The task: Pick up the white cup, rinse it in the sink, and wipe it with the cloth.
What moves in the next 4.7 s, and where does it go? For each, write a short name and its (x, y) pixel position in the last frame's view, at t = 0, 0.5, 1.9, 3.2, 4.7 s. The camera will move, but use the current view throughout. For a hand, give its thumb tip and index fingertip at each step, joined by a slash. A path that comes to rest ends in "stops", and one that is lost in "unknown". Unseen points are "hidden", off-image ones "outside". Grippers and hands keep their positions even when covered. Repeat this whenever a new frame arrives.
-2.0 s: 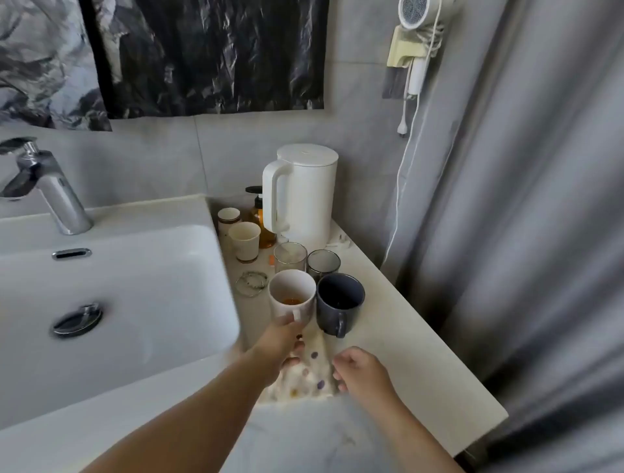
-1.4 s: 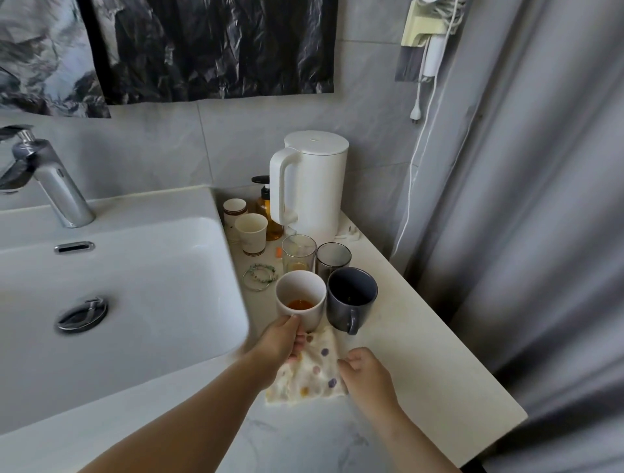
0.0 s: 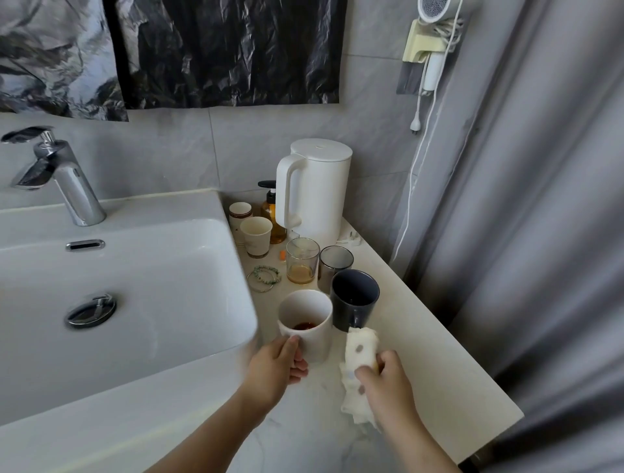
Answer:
white ceramic mug: (306, 322) (239, 273) (46, 262) (15, 249) (73, 262)
cream polka-dot cloth: (358, 374) (294, 298) (78, 157) hidden (131, 247)
left hand: (291, 335)/(300, 360) (206, 287)/(209, 320) (18, 259)/(0, 280) outside (48, 260)/(40, 283)
right hand: (359, 370)/(368, 371) (298, 295)/(313, 254) (56, 148)/(60, 143) (14, 127)/(29, 128) (142, 221)/(137, 214)

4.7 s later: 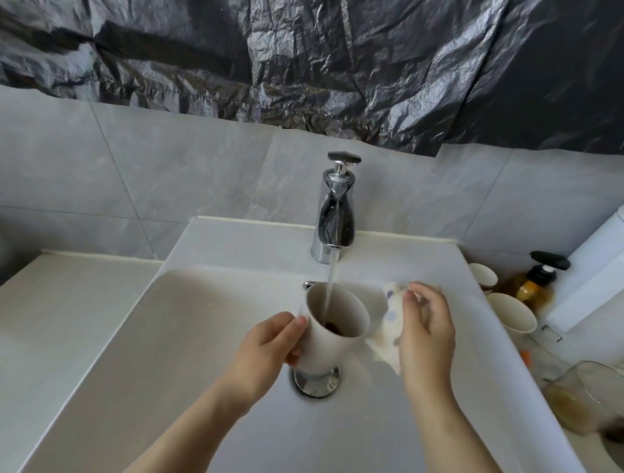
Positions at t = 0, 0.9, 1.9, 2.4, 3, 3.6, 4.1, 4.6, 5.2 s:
white ceramic mug: (330, 329) (324, 333) (319, 333) (344, 321) (307, 326) (333, 318) (315, 321) (319, 318) (320, 313)
cream polka-dot cloth: (392, 326) (394, 331) (389, 330) (398, 328) (396, 330) (399, 333) (409, 328) stops
left hand: (302, 314)/(295, 345) (278, 301)/(269, 339) (283, 302)/(271, 330) (310, 285)/(295, 312) (269, 288)/(249, 318) (321, 309)/(297, 340) (307, 324)/(278, 344) (314, 335)/(306, 350) (319, 335)/(301, 348)
right hand: (407, 290)/(404, 281) (415, 294)/(411, 284) (410, 286)/(406, 283) (421, 286)/(419, 280) (419, 288)/(414, 282) (422, 292)/(418, 287) (432, 289)/(428, 282) (432, 285)/(429, 278) (433, 282)/(430, 278)

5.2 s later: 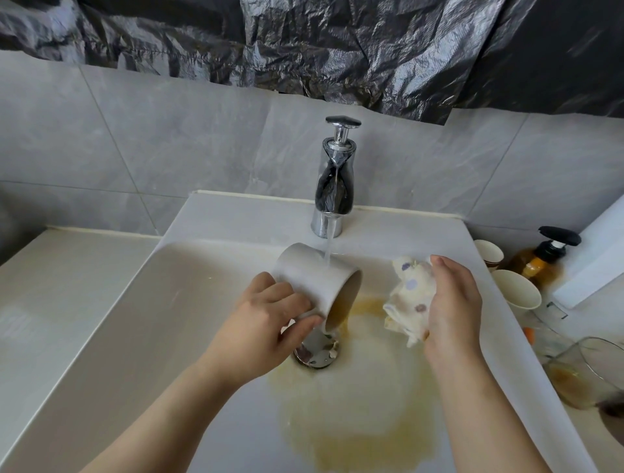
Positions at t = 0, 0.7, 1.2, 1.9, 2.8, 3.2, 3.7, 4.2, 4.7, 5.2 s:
white ceramic mug: (319, 286) (331, 276) (335, 285) (336, 285) (308, 291) (298, 300) (315, 293) (310, 300) (322, 307) (298, 283)
cream polka-dot cloth: (409, 299) (411, 299) (394, 289) (370, 331) (328, 263) (301, 272) (325, 253) (323, 275) (344, 276) (319, 295)
left hand: (317, 307)/(299, 321) (325, 311)/(313, 315) (297, 265)/(291, 302) (300, 257)/(305, 278) (296, 248)/(310, 258) (275, 245)/(304, 256) (294, 242)/(307, 249) (296, 252)/(305, 257) (311, 260)/(320, 255) (279, 248)/(301, 256)
right hand: (435, 257)/(433, 252) (436, 256)/(434, 248) (415, 254)/(441, 237) (363, 262)/(350, 253) (334, 276)/(319, 252) (309, 272)/(290, 263) (325, 248)/(321, 226) (296, 281)/(323, 259) (326, 259)/(338, 244) (294, 298)/(320, 249)

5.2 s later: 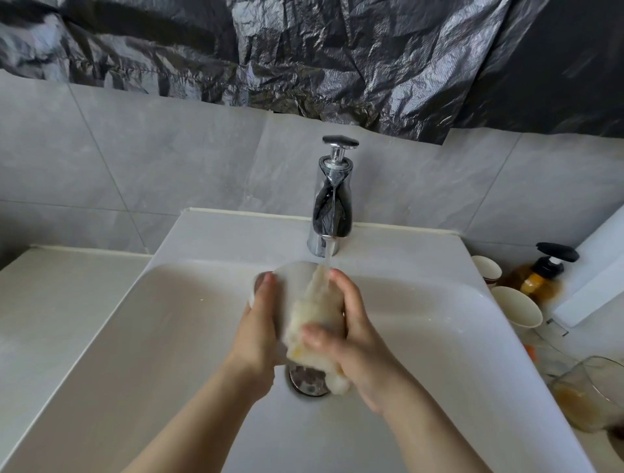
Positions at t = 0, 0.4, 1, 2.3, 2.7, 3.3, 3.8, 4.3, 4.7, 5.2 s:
white ceramic mug: (295, 307) (302, 316) (308, 331) (299, 309) (296, 316) (302, 316) (314, 320) (327, 326) (307, 318) (328, 324)
cream polka-dot cloth: (318, 322) (333, 322) (353, 315) (316, 312) (328, 312) (329, 317) (351, 317) (360, 327) (341, 320) (360, 324)
left hand: (275, 271)/(298, 277) (284, 273)/(303, 285) (288, 278)/(300, 300) (294, 288)/(321, 315) (292, 287)/(319, 312) (296, 287)/(309, 313) (305, 290)/(321, 320) (313, 282)/(311, 302) (290, 287)/(311, 303) (325, 296)/(331, 310)
right hand: (292, 326)/(318, 272) (316, 302)/(327, 276) (355, 277)/(349, 281) (290, 324)/(322, 262) (312, 291)/(331, 271) (318, 290)/(345, 255) (336, 282)/(356, 255) (372, 271)/(382, 269) (338, 279)/(359, 252) (369, 274)/(379, 254)

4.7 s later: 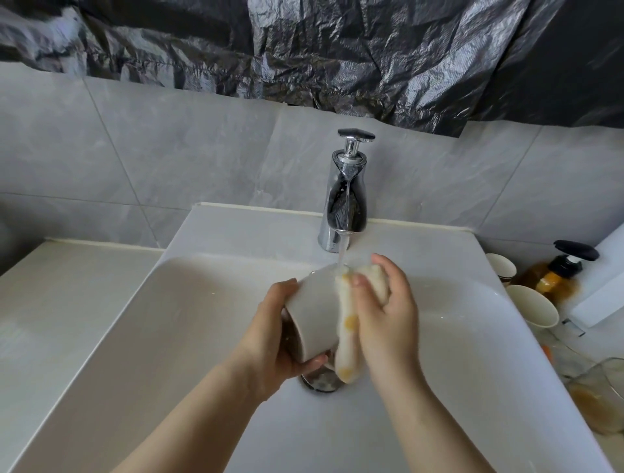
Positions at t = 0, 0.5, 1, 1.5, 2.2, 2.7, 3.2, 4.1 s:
white ceramic mug: (318, 312) (339, 319) (327, 317) (311, 314) (321, 316) (320, 305) (326, 314) (314, 310)
cream polka-dot cloth: (352, 315) (371, 319) (362, 313) (330, 312) (360, 328) (354, 329) (359, 379) (361, 315)
left hand: (302, 281)/(322, 298) (338, 290)/(342, 305) (314, 281)/(324, 297) (309, 287)/(324, 298) (330, 305)/(325, 287) (330, 306)/(311, 268) (337, 340)/(318, 260) (326, 290)/(303, 265)
right hand: (350, 274)/(371, 247) (381, 269)/(392, 249) (350, 277)/(374, 239) (299, 319)/(334, 252) (369, 274)/(355, 283) (354, 288)/(348, 281) (337, 323)/(322, 326) (358, 293)/(347, 267)

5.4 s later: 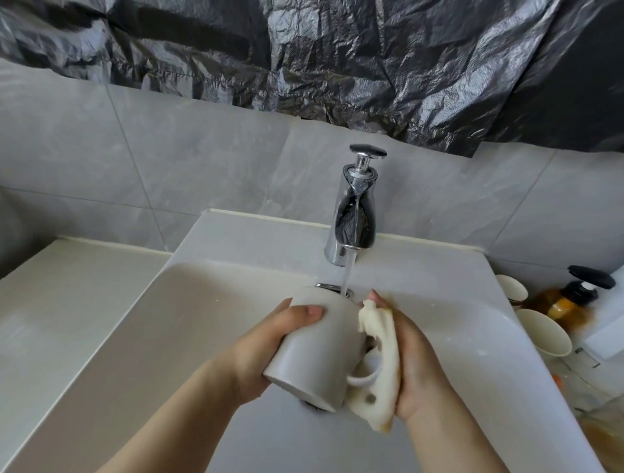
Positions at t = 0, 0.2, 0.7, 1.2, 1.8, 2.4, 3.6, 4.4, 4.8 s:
white ceramic mug: (316, 348) (322, 353) (306, 333) (312, 311) (320, 331) (318, 325) (315, 314) (316, 319) (296, 305)
cream polka-dot cloth: (378, 363) (386, 351) (365, 359) (331, 363) (359, 360) (366, 329) (346, 298) (341, 299) (338, 323)
left hand: (322, 319)/(332, 309) (330, 329)/(361, 332) (296, 301)/(337, 327) (311, 294)/(296, 286) (316, 318)/(326, 293) (319, 314)/(321, 303) (318, 307)/(318, 290) (318, 300)/(319, 289) (287, 275)/(291, 283)
right hand: (353, 293)/(341, 308) (365, 282)/(355, 308) (352, 296)/(328, 301) (360, 290)/(340, 281) (367, 289)/(361, 305) (361, 297)/(353, 269) (355, 293)/(348, 286) (342, 297)/(339, 271) (332, 300)/(318, 285)

